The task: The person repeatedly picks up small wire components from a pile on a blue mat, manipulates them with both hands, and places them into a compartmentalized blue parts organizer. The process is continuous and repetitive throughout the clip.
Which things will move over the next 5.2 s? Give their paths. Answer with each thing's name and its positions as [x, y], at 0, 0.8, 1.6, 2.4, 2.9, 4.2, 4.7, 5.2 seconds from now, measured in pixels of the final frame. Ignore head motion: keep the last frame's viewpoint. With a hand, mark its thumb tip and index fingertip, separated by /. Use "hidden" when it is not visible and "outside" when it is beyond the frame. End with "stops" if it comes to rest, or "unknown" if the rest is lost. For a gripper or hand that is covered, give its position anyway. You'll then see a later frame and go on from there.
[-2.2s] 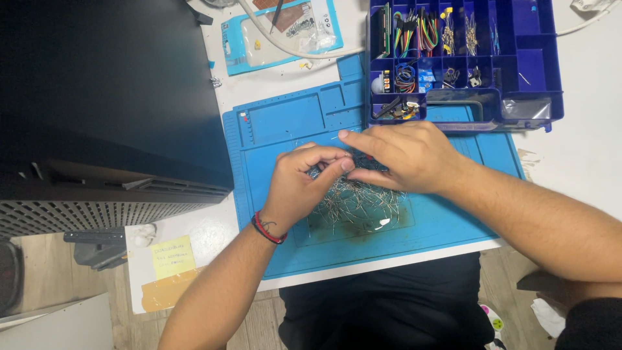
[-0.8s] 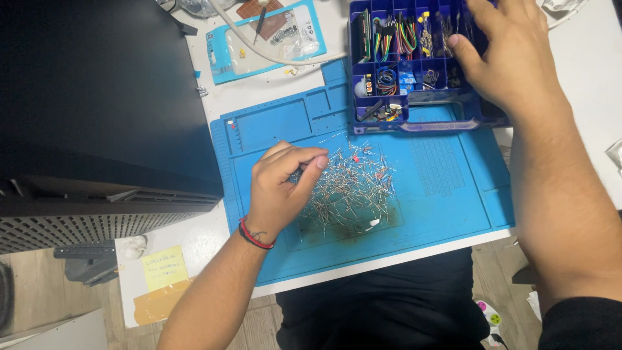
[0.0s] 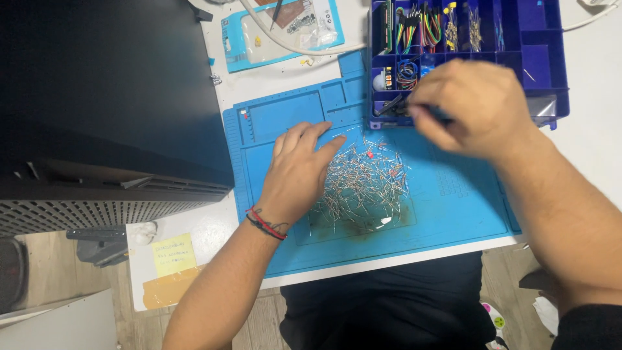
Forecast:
left hand: [316, 160]/[341, 139] [334, 160]/[335, 154] [349, 176]/[345, 158] [351, 164]/[348, 153] [347, 155]/[352, 146] [351, 163]/[348, 141] [351, 159]/[353, 152] [347, 154]/[348, 145]
right hand: [412, 102]/[413, 99] [354, 184]/[354, 154] [355, 164]/[362, 162] [362, 150]/[356, 146] [360, 152]/[354, 139] [361, 147]/[357, 141] stops

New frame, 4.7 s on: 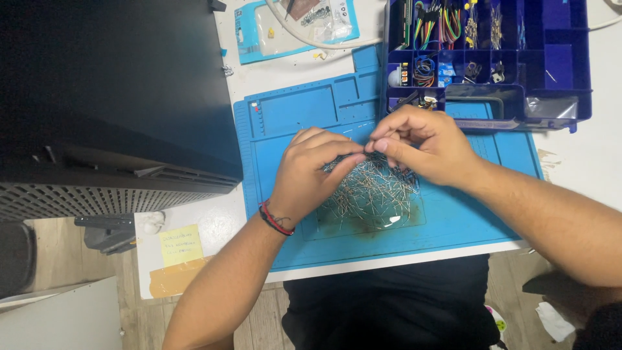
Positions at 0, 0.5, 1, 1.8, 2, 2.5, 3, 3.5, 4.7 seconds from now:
thin two-legged wire component: [367, 151] [363, 145] [578, 32] [553, 60] stops
left hand: [362, 157]/[364, 149] [358, 151]/[359, 142] [340, 137]/[355, 130] [347, 143]/[361, 135] [349, 144]/[367, 125] [360, 163]/[378, 125] [364, 170]/[376, 123] [369, 174]/[378, 124] [367, 165]/[376, 161]
right hand: [376, 143]/[370, 138] [377, 142]/[368, 134] [590, 47]/[604, 32] [379, 125]/[375, 111] [366, 148]/[363, 121] [370, 141]/[377, 120] [367, 141]/[371, 143] [371, 140]/[376, 142] [366, 163]/[373, 160]

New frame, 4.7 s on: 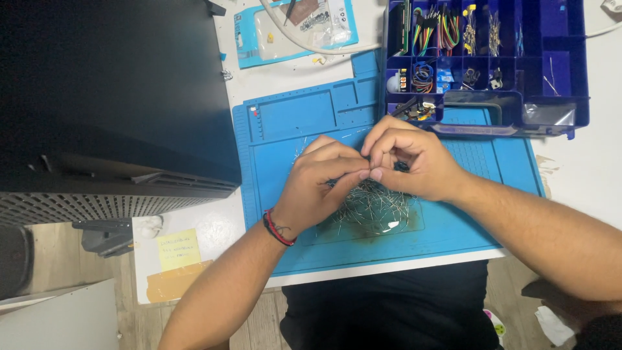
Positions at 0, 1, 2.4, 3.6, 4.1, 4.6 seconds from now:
small blue resistor: [369, 168] [370, 167] [370, 160] [396, 142] [524, 3] hidden
left hand: [368, 172]/[378, 168] [368, 175]/[380, 170] [365, 167]/[374, 161] [363, 159]/[370, 155] [360, 155]/[361, 155] [352, 180]/[361, 150]
right hand: [368, 169]/[374, 166] [369, 166]/[375, 165] [371, 157]/[373, 155] [403, 136]/[403, 134] [528, 12]/[530, 6] [544, 34]/[544, 14]

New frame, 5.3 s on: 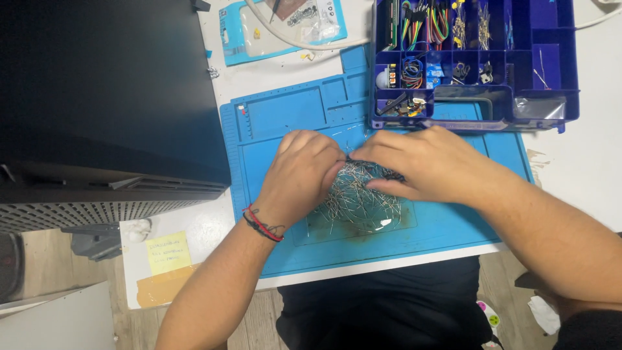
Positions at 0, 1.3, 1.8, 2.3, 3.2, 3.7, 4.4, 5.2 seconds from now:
left hand: [342, 161]/[339, 163] [352, 163]/[355, 159] [354, 163]/[358, 162] [352, 161]/[358, 160] [354, 164]/[362, 166] [354, 167]/[360, 164] [354, 164]/[357, 165] [350, 159]/[354, 155]
right hand: [371, 185]/[359, 155] [363, 157]/[366, 157] [363, 154]/[368, 157] [362, 154]/[363, 157] [363, 158]/[359, 160] [364, 158]/[365, 160] [364, 155]/[368, 159] [371, 151]/[377, 153]

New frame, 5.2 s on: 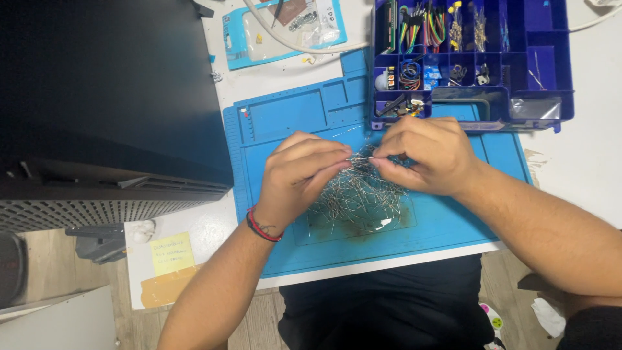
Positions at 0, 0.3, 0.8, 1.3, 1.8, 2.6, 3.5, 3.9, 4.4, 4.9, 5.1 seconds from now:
small beige resistor: [362, 158] [416, 101] [494, 19] [480, 20] hidden hidden hidden hidden hidden hidden hidden
left hand: [350, 161]/[354, 157] [330, 144]/[333, 143] [346, 158]/[346, 153] [350, 178]/[346, 161] [342, 168]/[343, 164] [346, 161]/[346, 158] [348, 153]/[351, 148] [356, 162]/[358, 150] [343, 148]/[345, 144] [348, 155]/[351, 152] [351, 157]/[354, 154]
right hand: [371, 153]/[377, 156] [442, 70]/[451, 85] [502, 33]/[517, 43] [478, 33]/[496, 41] [375, 155]/[376, 145] [366, 152]/[369, 151] [365, 150]/[365, 150] [366, 156]/[366, 158] [377, 135]/[369, 132] [373, 143]/[353, 144] [361, 158]/[356, 150]

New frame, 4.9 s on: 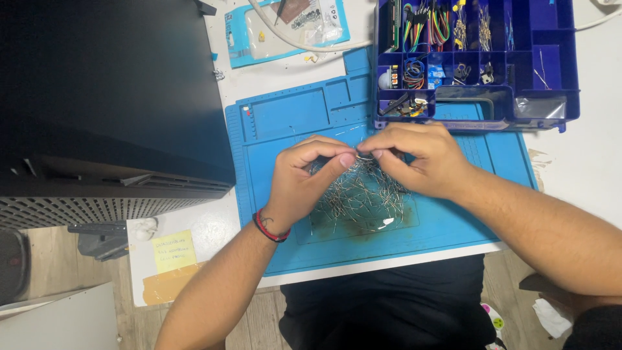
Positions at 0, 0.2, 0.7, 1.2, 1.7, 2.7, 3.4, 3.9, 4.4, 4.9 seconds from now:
small resistor with thin leads: [360, 156] [359, 158] [360, 158] [361, 160] [365, 170] [367, 171] [366, 169] [361, 166] [362, 158] [363, 163]
left hand: [351, 158]/[355, 155] [354, 160]/[357, 157] [359, 161]/[361, 156] [357, 162]/[361, 157] [361, 170]/[367, 169] [363, 173]/[366, 174] [361, 169]/[367, 167] [364, 169]/[367, 159] [354, 159]/[356, 156] [355, 162]/[359, 160]
right hand: [377, 146]/[356, 147] [364, 161]/[359, 153] [360, 162]/[361, 164] [362, 160]/[364, 164] [366, 163]/[368, 170] [367, 166]/[370, 172] [367, 161]/[369, 167] [365, 162]/[369, 167] [366, 155]/[368, 154] [369, 156]/[368, 161]

